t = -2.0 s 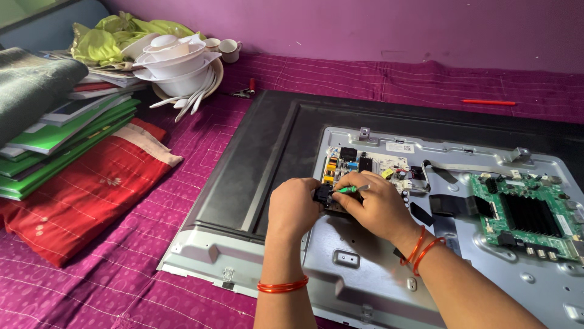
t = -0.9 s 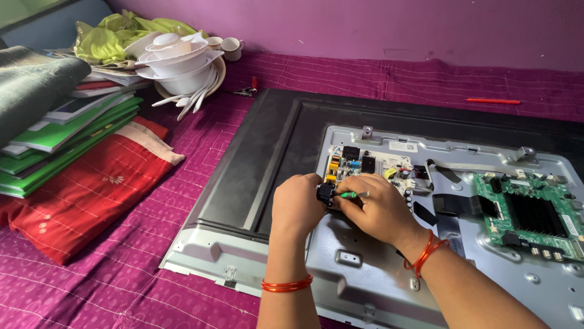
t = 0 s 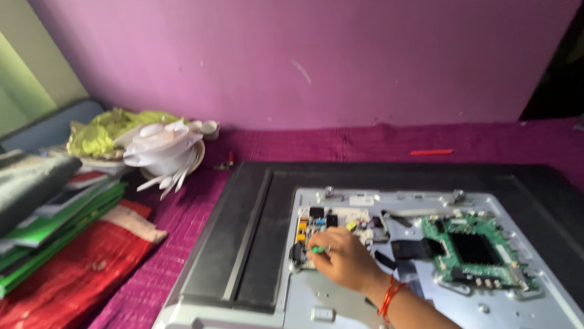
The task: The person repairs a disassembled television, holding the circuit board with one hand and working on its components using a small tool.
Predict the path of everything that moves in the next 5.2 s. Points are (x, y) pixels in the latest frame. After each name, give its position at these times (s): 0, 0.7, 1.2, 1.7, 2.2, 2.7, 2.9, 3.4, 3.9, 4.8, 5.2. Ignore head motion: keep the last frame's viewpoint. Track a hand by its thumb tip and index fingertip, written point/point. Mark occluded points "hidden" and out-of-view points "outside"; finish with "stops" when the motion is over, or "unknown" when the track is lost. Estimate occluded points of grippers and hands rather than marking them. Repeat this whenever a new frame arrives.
small green-handled screwdriver: (318, 250) (319, 244) (320, 251) (331, 241) (332, 237) (331, 236) (333, 239) (329, 238) (333, 236) (324, 232) (333, 226)
left hand: (369, 308)/(361, 300) (365, 296)/(360, 293) (336, 246)/(338, 245) (252, 228)/(264, 225) (293, 233)/(292, 228) (289, 220)/(295, 226) (288, 220)/(297, 230) (284, 219)/(296, 236) (287, 219)/(295, 230) (296, 217)/(300, 218) (296, 217)/(300, 218)
right hand: (310, 255)/(314, 250) (313, 250)/(317, 245) (314, 258)/(315, 251) (319, 245)/(323, 241) (318, 243)/(322, 236) (320, 241)/(318, 231) (320, 242)/(320, 234) (317, 244)/(316, 233) (319, 239)/(320, 230) (313, 237)/(316, 226) (317, 229)/(322, 222)

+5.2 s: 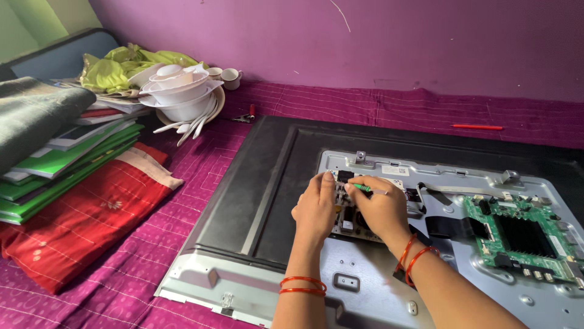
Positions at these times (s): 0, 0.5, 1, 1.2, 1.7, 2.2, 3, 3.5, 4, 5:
small green-handled screwdriver: (364, 187) (356, 188) (356, 189) (367, 188) (367, 191) (364, 196) (366, 193) (364, 195) (364, 198) (364, 200)
left hand: (327, 173)/(326, 175) (337, 177)/(329, 174) (337, 176)/(329, 174) (336, 176)/(329, 174) (339, 178)/(339, 188) (351, 183)/(340, 187) (351, 184)/(341, 193) (349, 184)/(340, 193) (349, 183)/(340, 191) (347, 182)/(340, 188)

